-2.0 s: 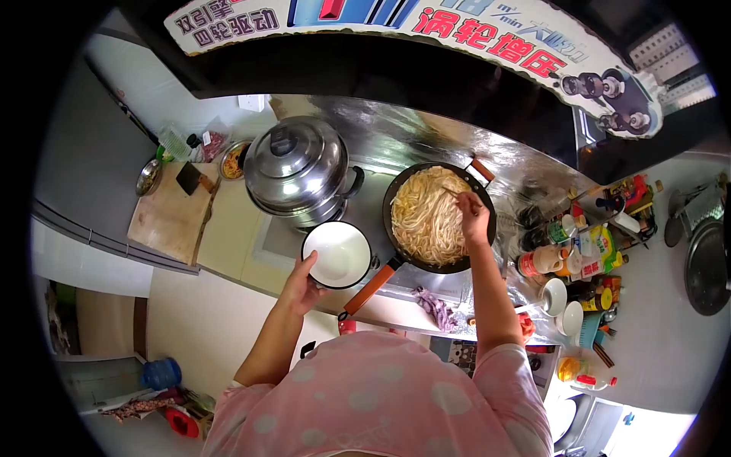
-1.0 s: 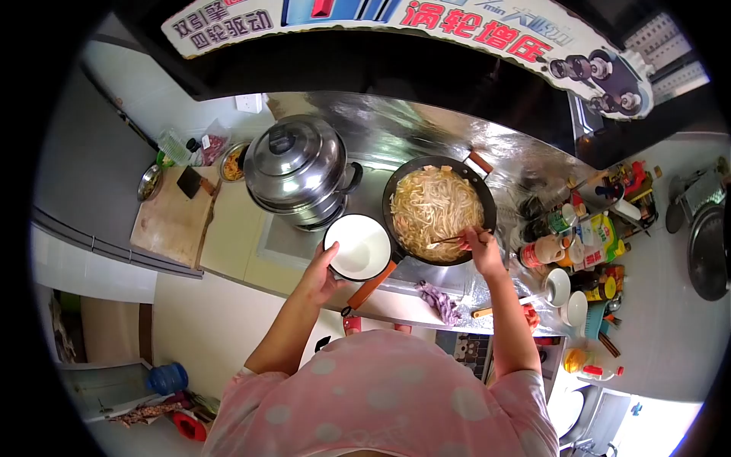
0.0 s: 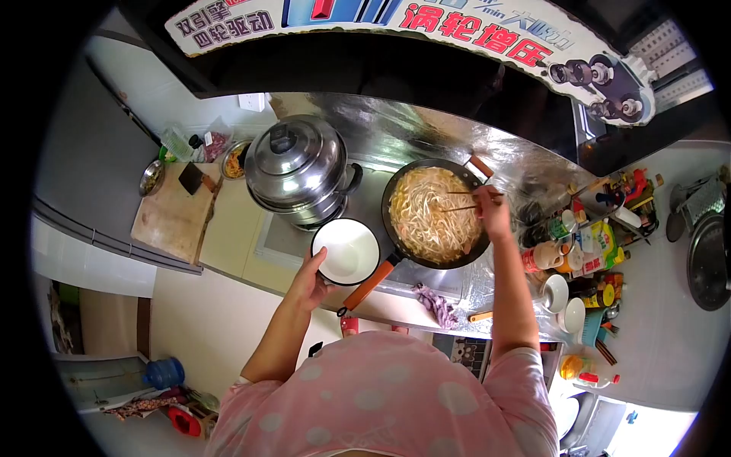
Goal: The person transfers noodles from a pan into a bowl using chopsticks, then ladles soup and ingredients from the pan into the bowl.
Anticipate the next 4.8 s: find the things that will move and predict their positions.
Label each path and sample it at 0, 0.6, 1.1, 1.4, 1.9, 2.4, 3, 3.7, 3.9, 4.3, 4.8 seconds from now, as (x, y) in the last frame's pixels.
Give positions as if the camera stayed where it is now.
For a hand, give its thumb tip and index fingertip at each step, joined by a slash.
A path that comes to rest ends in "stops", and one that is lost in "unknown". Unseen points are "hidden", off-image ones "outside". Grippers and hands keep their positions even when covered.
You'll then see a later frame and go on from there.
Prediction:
blue bowl with white inside and dark rim: (345, 251) (343, 253) (332, 261) (333, 262) (333, 258) (346, 249) (376, 227) (406, 222) (412, 223) (410, 220) (408, 215)
pair of wooden chopsticks: (471, 201) (459, 207) (443, 210) (444, 218) (453, 218) (473, 219) (509, 208) (513, 215) (487, 219) (450, 237) (465, 251)
noodles: (433, 214) (431, 213) (423, 216) (424, 215) (423, 212) (431, 209) (471, 191) (459, 189) (430, 193) (402, 223) (405, 219)
left hand: (323, 250)/(325, 244) (322, 251)/(323, 245) (311, 261)/(312, 254) (313, 260)/(314, 253) (313, 256)/(314, 250) (325, 247)/(326, 238) (361, 218)/(352, 208) (406, 214)/(390, 202) (394, 210)/(393, 207) (384, 209)/(393, 207) (380, 203)/(395, 206)
right hand: (482, 191)/(477, 194) (466, 191)/(459, 194) (458, 202)/(445, 207) (462, 214)/(449, 216) (472, 218)/(460, 219) (495, 220)/(483, 220) (544, 229)/(531, 229) (553, 237)/(537, 238) (530, 236)/(511, 238) (472, 229)/(462, 235) (485, 260)/(476, 257)

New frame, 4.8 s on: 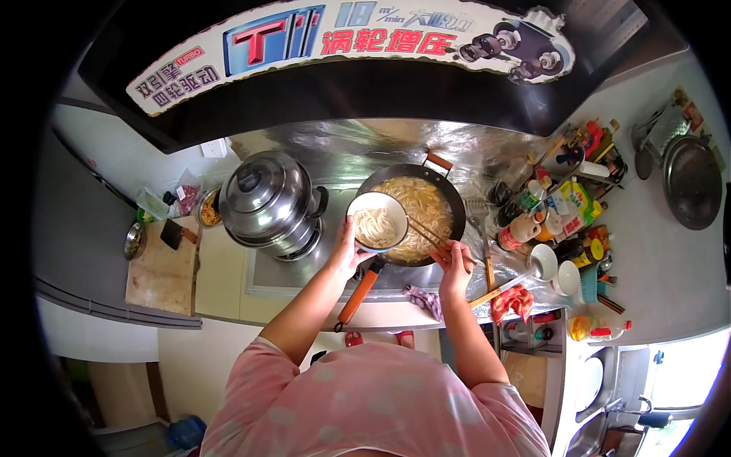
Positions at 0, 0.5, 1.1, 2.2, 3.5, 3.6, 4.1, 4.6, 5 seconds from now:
blue bowl with white inside and dark rim: (377, 222) (369, 220) (369, 222) (370, 228) (364, 236) stops
pair of wooden chopsticks: (437, 241) (435, 231) (406, 235) (429, 236) (433, 242) (431, 241) (427, 238) (423, 243) (408, 250)
noodles: (375, 226) (368, 224) (368, 227) (370, 233) (364, 241) stops
left hand: (347, 216)/(364, 216) (339, 216)/(359, 218) (341, 218)/(356, 220) (344, 226)/(349, 224) (332, 234)/(350, 231) (332, 235)/(352, 232) (334, 239)/(354, 236) (340, 240)/(350, 234) (336, 235)/(350, 232)
right hand: (459, 245)/(450, 244) (461, 238)/(450, 239) (426, 249)/(418, 247) (459, 245)/(448, 247) (474, 244)/(458, 247) (465, 240)/(451, 244) (466, 241)/(453, 241) (447, 248)/(439, 252) (426, 252)/(421, 257)

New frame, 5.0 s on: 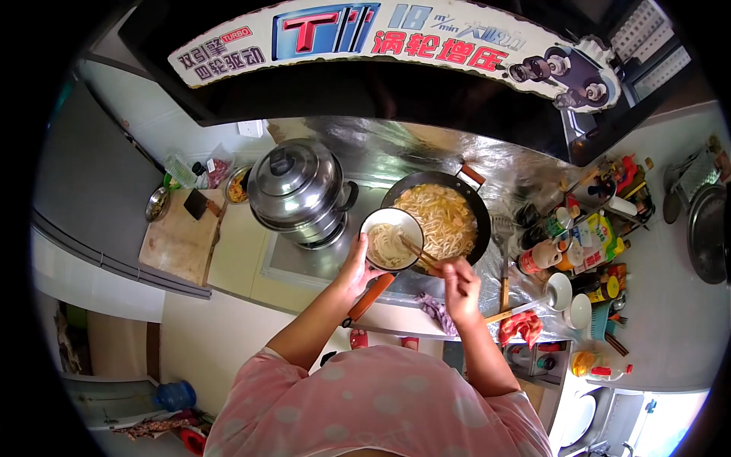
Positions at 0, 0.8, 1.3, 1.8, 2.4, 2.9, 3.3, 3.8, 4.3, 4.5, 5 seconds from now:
blue bowl with white inside and dark rim: (391, 239) (353, 245) (347, 250) (350, 250) (348, 251) (343, 254) (347, 252) (352, 247) (373, 233) (384, 231) (406, 231)
pair of wooden chopsticks: (429, 259) (465, 228) (446, 226) (449, 228) (444, 227) (440, 225) (442, 227) (453, 223) (493, 210) (504, 216) (505, 217)
noodles: (388, 243) (355, 250) (347, 254) (350, 254) (349, 257) (344, 259) (347, 257) (352, 252) (371, 238) (382, 235) (407, 235)
left hand: (361, 233)/(375, 231) (323, 244)/(340, 244) (316, 250)/(334, 249) (319, 251)/(334, 248) (314, 251)/(335, 250) (312, 255)/(329, 252) (313, 252)/(333, 249) (322, 246)/(334, 244) (348, 225)/(354, 223) (364, 221)/(361, 219) (393, 219)/(388, 216)
right hand: (448, 264)/(442, 268) (474, 216)/(467, 218) (464, 216)/(450, 222) (470, 225)/(458, 227) (454, 217)/(449, 217) (461, 217)/(448, 222) (461, 224)/(446, 226) (476, 222)/(462, 224) (523, 217)/(509, 219) (533, 225)/(518, 226) (540, 220)/(523, 226)

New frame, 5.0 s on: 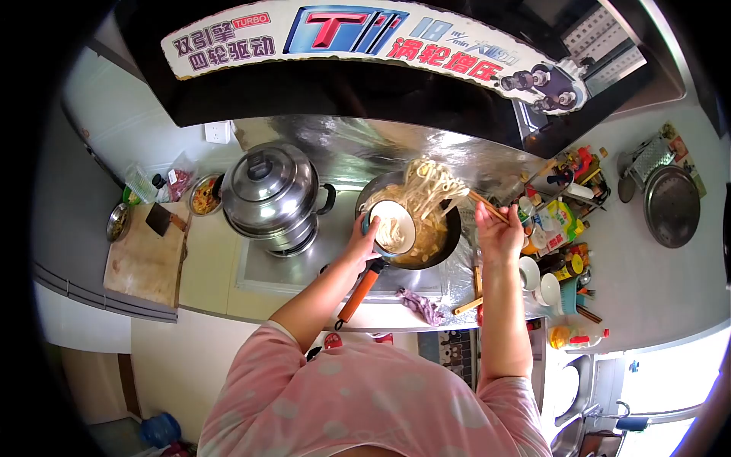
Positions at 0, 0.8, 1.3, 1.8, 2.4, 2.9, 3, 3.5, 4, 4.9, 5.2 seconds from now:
blue bowl with white inside and dark rim: (388, 228) (386, 229) (379, 231) (362, 235) (348, 239) (352, 239) (352, 241) (365, 238) (385, 235) (400, 234) (402, 237)
pair of wooden chopsticks: (487, 206) (433, 231) (472, 226) (446, 227) (420, 214) (433, 215) (436, 216) (467, 214) (489, 205) (453, 236) (459, 235)
noodles: (389, 232) (380, 234) (376, 235) (360, 238) (348, 243) (351, 244) (351, 244) (362, 242) (383, 239) (396, 236) (398, 240)
left hand: (376, 217)/(367, 216) (357, 225)/(369, 223) (350, 226)/(360, 226) (326, 235)/(340, 233) (314, 244)/(327, 241) (317, 242)/(333, 240) (318, 242)/(334, 240) (335, 235)/(342, 235) (365, 226)/(364, 225) (368, 228)/(383, 228) (368, 234)/(383, 232)
right hand: (517, 206)/(504, 212) (463, 219)/(450, 229) (499, 216)/(487, 222) (455, 214)/(448, 217) (442, 207)/(430, 212) (454, 214)/(441, 215) (459, 216)/(446, 217) (496, 219)/(483, 220) (524, 212)/(511, 214) (483, 225)/(470, 238) (487, 221)/(478, 232)

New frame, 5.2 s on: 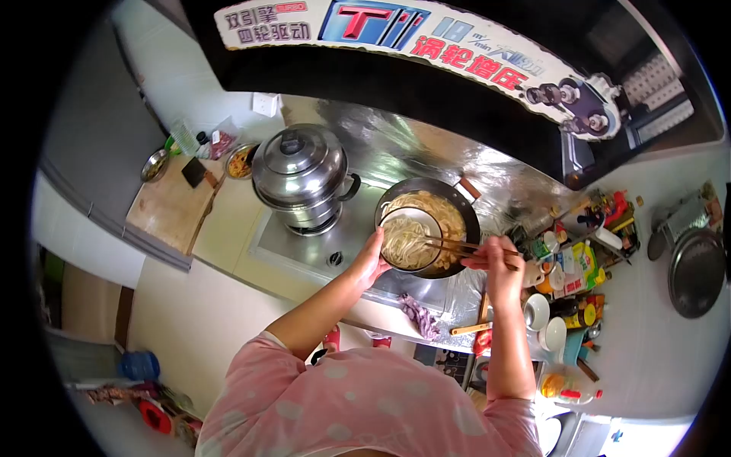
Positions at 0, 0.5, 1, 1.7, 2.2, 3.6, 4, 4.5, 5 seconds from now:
blue bowl with white inside and dark rim: (410, 239) (329, 242) (286, 275) (295, 279) stops
pair of wooden chopsticks: (461, 247) (426, 226) (385, 270) (399, 290) (482, 332) (533, 425) outside outside outside
white bowl with red pattern: (553, 334) (553, 334) (553, 334) (553, 334) (553, 334) (552, 375) (550, 429) outside (579, 452)
noodles: (405, 241) (328, 246) (285, 276) (294, 280) stops
left hand: (377, 228)/(395, 232) (294, 244)/(316, 242) (270, 275)/(275, 273) (280, 276)/(280, 275) (362, 281)/(371, 274) (545, 370)/(538, 358) (552, 421)/(551, 415) outside (586, 452)/(589, 443)
right hand: (494, 239)/(482, 249) (478, 238)/(464, 241) (434, 290)/(419, 292) (445, 314)/(429, 315) (515, 330)/(499, 329) (553, 393)/(552, 388) (559, 447)/(554, 443) outside outside

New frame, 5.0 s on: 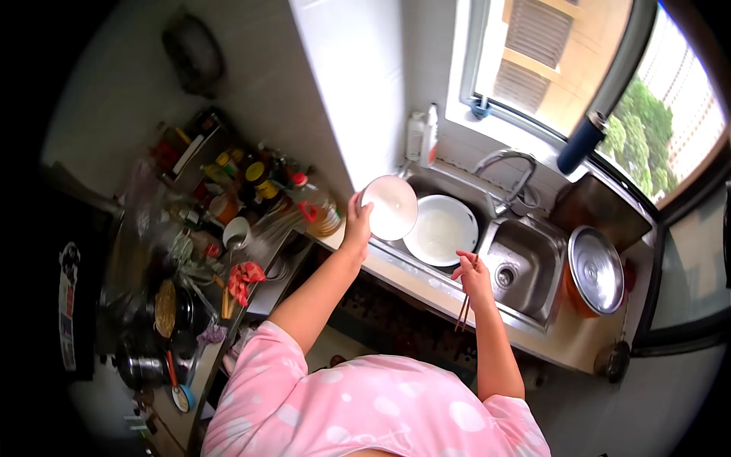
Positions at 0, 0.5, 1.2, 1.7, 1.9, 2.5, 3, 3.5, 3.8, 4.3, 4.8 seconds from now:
pair of wooden chopsticks: (466, 303) (249, 285) (152, 285) (160, 284) (156, 292) (157, 307) (164, 306) (154, 298) (148, 286) (130, 277) (133, 303)
white bowl with red pattern: (387, 208) (201, 308) (156, 358) (149, 355) (149, 357) (146, 365) (146, 366) (148, 360) (146, 349) (152, 326) (140, 324)
left hand: (371, 203)/(367, 192) (188, 320)/(202, 309) (147, 369)/(156, 361) (141, 365)/(150, 359) (141, 367)/(150, 360) (138, 375)/(148, 369) (138, 376)/(147, 370) (140, 370)/(148, 366) (136, 356)/(145, 357) (143, 326)/(149, 333) (132, 336)/(140, 327)
right hand: (463, 257)/(458, 253) (265, 250)/(261, 269) (148, 273)/(151, 278) (155, 276)/(157, 280) (152, 287)/(155, 290) (152, 293)/(158, 301) (163, 293)/(163, 303) (155, 282)/(152, 293) (151, 270)/(148, 279) (132, 259)/(128, 270) (131, 286)/(132, 296)

